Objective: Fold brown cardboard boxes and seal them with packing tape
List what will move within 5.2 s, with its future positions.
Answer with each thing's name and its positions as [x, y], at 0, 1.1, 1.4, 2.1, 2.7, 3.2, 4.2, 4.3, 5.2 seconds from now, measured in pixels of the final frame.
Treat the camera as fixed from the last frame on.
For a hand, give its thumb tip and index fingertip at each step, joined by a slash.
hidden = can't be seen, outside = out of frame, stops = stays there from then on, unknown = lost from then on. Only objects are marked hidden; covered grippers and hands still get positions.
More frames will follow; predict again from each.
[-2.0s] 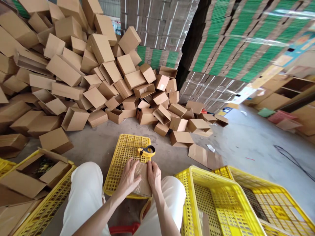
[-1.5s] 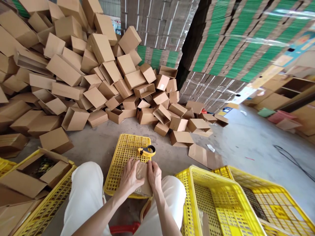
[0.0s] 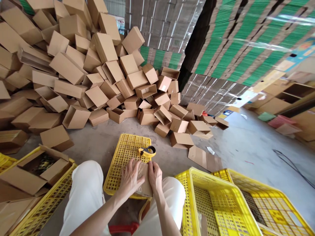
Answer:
taped brown cardboard box: [141, 180] [141, 179] [142, 179] [139, 179] [141, 179] [135, 173] [129, 173] stops
left hand: [140, 176]/[140, 162] [139, 175]/[140, 162] [138, 179]/[138, 161] [134, 187]/[134, 168] unknown
right hand: [151, 161]/[149, 167] [151, 161]/[149, 168] [152, 161]/[149, 167] [145, 164]/[144, 165] [148, 178]/[156, 167] [140, 181]/[144, 168] [130, 176]/[128, 168] [130, 171]/[128, 164] [131, 158]/[129, 150]

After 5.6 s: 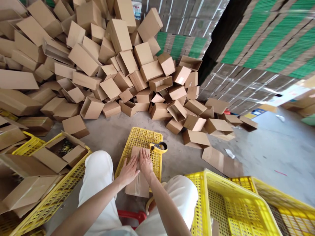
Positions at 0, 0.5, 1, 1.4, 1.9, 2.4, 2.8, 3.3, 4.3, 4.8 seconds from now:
taped brown cardboard box: [139, 172] [138, 173] [138, 175] [138, 176] [139, 173] [140, 167] [140, 168] [141, 168] [140, 170] [139, 181]
left hand: [137, 170]/[140, 159] [135, 171]/[139, 160] [128, 195]/[138, 184] [129, 201]/[137, 191] [132, 196]/[137, 185] [136, 186]/[139, 176] [139, 182]/[139, 172] [138, 184]/[143, 174] unknown
right hand: [142, 159]/[140, 150] [142, 189]/[138, 177] [138, 205]/[137, 192] [138, 204]/[137, 192] [140, 192]/[138, 181] [142, 173]/[140, 164] [142, 163]/[140, 154] [138, 152]/[141, 145] [142, 150]/[145, 147] [157, 168]/[159, 172]

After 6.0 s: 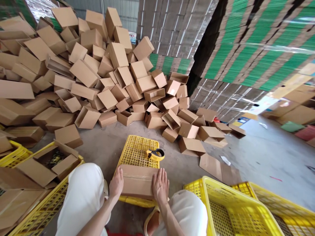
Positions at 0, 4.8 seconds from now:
left hand: [120, 170]/[120, 167] [140, 176]/[138, 160]
right hand: [155, 176]/[159, 170] [146, 186]/[160, 172]

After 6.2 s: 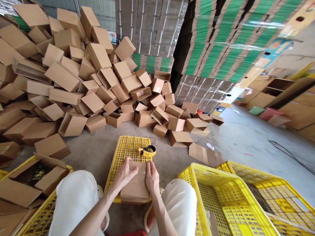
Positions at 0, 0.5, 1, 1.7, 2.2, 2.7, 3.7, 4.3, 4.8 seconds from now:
left hand: [135, 167]/[132, 161] [132, 175]/[133, 161] [135, 169]/[132, 160] [134, 176]/[132, 157] [133, 176]/[132, 157] [134, 172]/[132, 158] [134, 175]/[128, 158] [136, 174]/[129, 156] [137, 166]/[138, 159]

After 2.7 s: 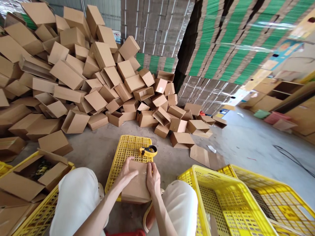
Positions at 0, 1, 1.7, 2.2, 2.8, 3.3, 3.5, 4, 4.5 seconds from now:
left hand: [135, 172]/[134, 158] [135, 175]/[129, 158] [137, 174]/[131, 156] [138, 166]/[139, 159] [134, 177]/[126, 160] [134, 176]/[126, 159] [132, 177]/[127, 159] [132, 175]/[128, 158] [134, 172]/[130, 157]

